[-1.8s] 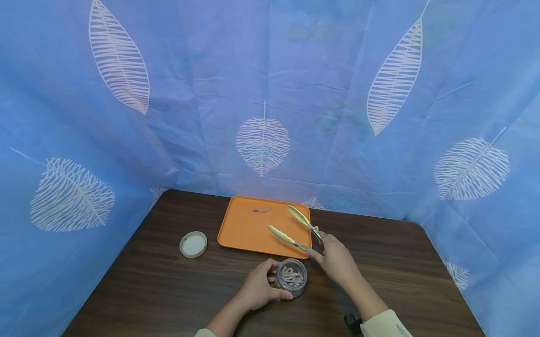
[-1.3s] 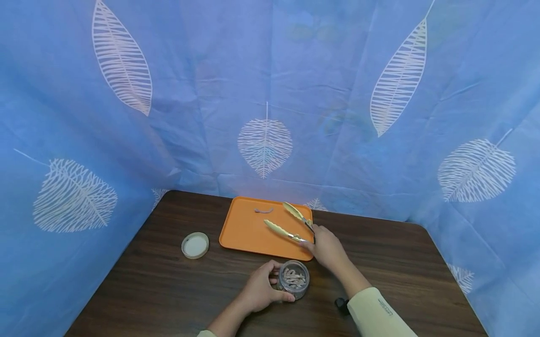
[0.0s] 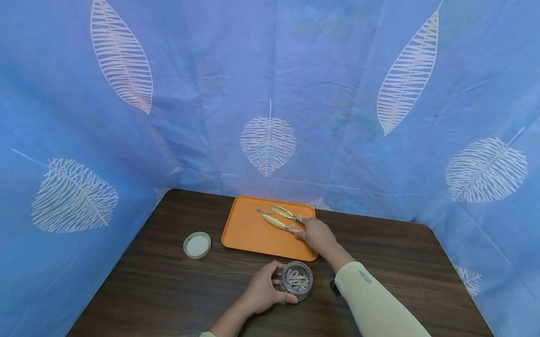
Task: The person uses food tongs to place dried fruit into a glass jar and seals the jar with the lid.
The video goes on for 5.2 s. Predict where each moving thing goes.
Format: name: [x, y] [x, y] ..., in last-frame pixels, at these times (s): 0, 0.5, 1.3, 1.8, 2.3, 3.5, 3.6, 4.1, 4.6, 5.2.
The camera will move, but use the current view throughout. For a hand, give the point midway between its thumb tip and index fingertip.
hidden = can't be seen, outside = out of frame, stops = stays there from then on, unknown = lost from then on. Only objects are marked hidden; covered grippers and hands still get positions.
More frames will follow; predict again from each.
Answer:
yellow-tipped metal tongs: [295, 226] [295, 225] [301, 228] [307, 234] [313, 241] [340, 273] [342, 276] [347, 295] [352, 304] [350, 300]
strip of dried fruit: [264, 212] [263, 210] [267, 210] [270, 213] [272, 217] [298, 240] [298, 243] [301, 258] [303, 270] [301, 270]
right hand: [305, 227] [304, 227] [310, 230] [316, 236] [322, 243] [354, 280] [356, 284] [362, 304] [367, 314] [363, 309]

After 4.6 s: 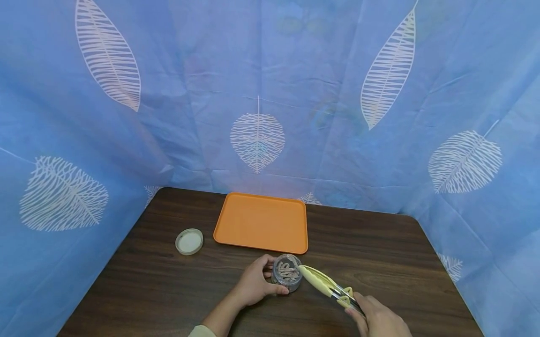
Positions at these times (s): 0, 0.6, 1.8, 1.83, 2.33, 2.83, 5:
yellow-tipped metal tongs: [340, 293] [338, 289] [327, 282] [327, 282] [329, 279] [343, 271] [380, 290]
right hand: [354, 302] [350, 297] [337, 289] [337, 288] [334, 281] [351, 274] [387, 303]

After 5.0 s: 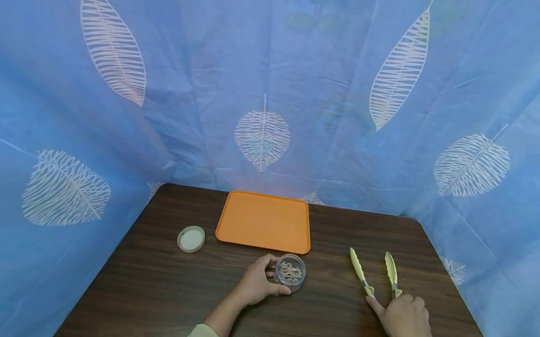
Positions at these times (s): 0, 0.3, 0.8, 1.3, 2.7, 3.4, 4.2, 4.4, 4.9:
left hand: [293, 278] [293, 278] [293, 277] [292, 277] [281, 277] [220, 246] [194, 239] stops
right hand: [390, 306] [369, 293] [326, 279] [302, 272] [297, 275] stops

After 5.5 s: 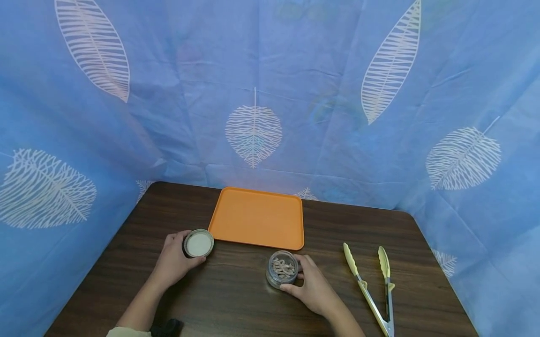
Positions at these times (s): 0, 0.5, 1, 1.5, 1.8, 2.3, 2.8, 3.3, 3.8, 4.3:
glass jar of dried fruit: [282, 270] [282, 269] [281, 270] [283, 270] [284, 270] [286, 271] [285, 274] [283, 277] [280, 279] [280, 282]
round cream jar lid: [198, 243] [226, 255] [251, 262] [254, 262] [254, 262] [260, 262] [268, 265] [269, 270] [267, 273] [266, 277]
left hand: [203, 246] [232, 256] [257, 264] [259, 263] [259, 261] [268, 258] [280, 261] [280, 266] [278, 269] [278, 278]
right hand: [290, 272] [290, 271] [289, 272] [288, 272] [289, 273] [291, 270] [287, 272] [284, 275] [281, 275] [279, 279]

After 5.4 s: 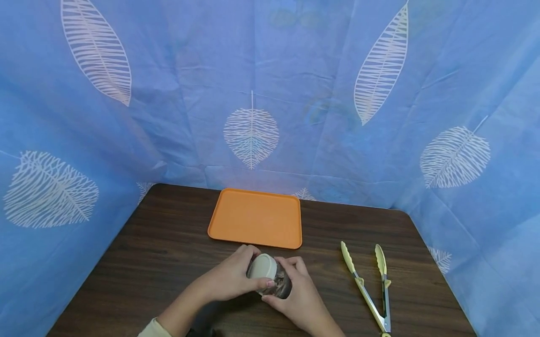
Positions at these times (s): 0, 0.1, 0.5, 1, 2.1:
round cream jar lid: [262, 271] [262, 271] [264, 278] [267, 285] [277, 274]
left hand: [273, 267] [274, 269] [279, 279] [281, 289] [282, 279]

